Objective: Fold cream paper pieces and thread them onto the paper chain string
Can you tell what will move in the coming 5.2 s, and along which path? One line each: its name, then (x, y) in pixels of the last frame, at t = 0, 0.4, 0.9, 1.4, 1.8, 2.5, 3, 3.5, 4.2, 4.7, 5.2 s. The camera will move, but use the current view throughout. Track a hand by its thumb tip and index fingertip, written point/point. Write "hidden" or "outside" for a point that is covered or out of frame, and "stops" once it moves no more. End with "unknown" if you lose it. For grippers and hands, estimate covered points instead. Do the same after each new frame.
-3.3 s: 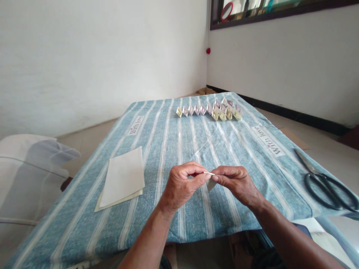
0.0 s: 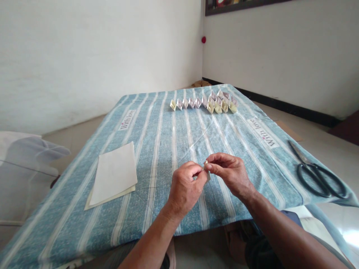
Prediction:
folded cream paper piece: (205, 172) (205, 171) (205, 172) (205, 173) (205, 174) (204, 181) (204, 185) (202, 185) (206, 189) stops
left hand: (206, 169)/(205, 183) (201, 169)/(203, 181) (202, 170)/(205, 181) (204, 172)/(207, 183) (205, 173)/(206, 186) (206, 176)/(201, 189) (207, 175)/(204, 187) (204, 173)/(203, 186) (207, 178)/(208, 190) stops
right hand: (206, 167)/(208, 164) (203, 170)/(208, 165) (205, 167)/(209, 167) (207, 168)/(209, 168) (206, 168)/(208, 171) (207, 172)/(205, 170) (206, 171)/(205, 172) (207, 172)/(206, 173) (215, 176)/(212, 180) (211, 178)/(210, 181) (210, 182)/(212, 182)

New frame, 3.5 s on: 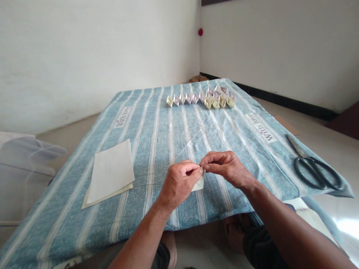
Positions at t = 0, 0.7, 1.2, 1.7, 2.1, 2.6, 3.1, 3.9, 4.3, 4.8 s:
folded cream paper piece: (199, 182) (203, 185) (201, 186) (202, 187) (206, 179) (207, 169) (205, 164) (206, 165) (206, 163) (200, 159)
left hand: (201, 169)/(200, 182) (204, 174)/(205, 186) (206, 175)/(206, 187) (205, 176)/(205, 188) (200, 175)/(203, 183) (193, 170)/(194, 175) (187, 163)/(189, 167) (196, 162)/(196, 166) (196, 160)/(196, 163) (201, 157)/(200, 159)
right hand: (203, 168)/(202, 169) (212, 171)/(209, 176) (208, 174)/(207, 177) (206, 178)/(209, 178) (214, 166)/(216, 170) (219, 157)/(221, 162) (219, 152)/(220, 158) (218, 154)/(220, 159) (219, 152)/(220, 158) (213, 153)/(215, 160)

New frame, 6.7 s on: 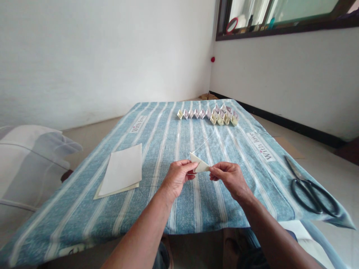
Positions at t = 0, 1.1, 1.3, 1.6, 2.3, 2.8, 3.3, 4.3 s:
folded cream paper piece: (200, 164) (202, 166) (201, 168) (203, 164) (204, 166) (201, 162) (191, 160) (175, 162)
left hand: (199, 164)/(199, 166) (200, 168)/(203, 167) (200, 170)/(203, 171) (201, 166)/(200, 165) (207, 169)/(205, 170) (205, 166)/(203, 165) (192, 163)/(193, 159) (175, 158)/(172, 166)
right hand: (209, 168)/(210, 175) (209, 170)/(206, 164) (208, 171)/(205, 176) (209, 169)/(207, 174) (203, 174)/(202, 174) (199, 170)/(201, 163) (189, 168)/(191, 161) (178, 162)/(177, 163)

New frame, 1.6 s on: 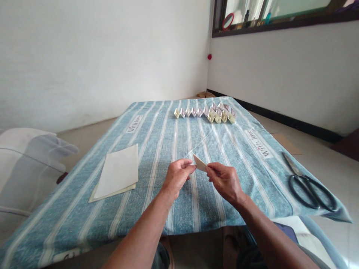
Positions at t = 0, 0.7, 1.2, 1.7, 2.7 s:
folded cream paper piece: (200, 164) (201, 165) (198, 162) (188, 159) (171, 162)
left hand: (198, 165)/(197, 165) (204, 168)/(202, 169) (202, 165)/(200, 164) (189, 163)/(190, 159) (171, 158)/(169, 166)
right hand: (206, 168)/(204, 173) (200, 173)/(200, 173) (196, 170)/(198, 162) (186, 168)/(187, 160) (175, 162)/(174, 163)

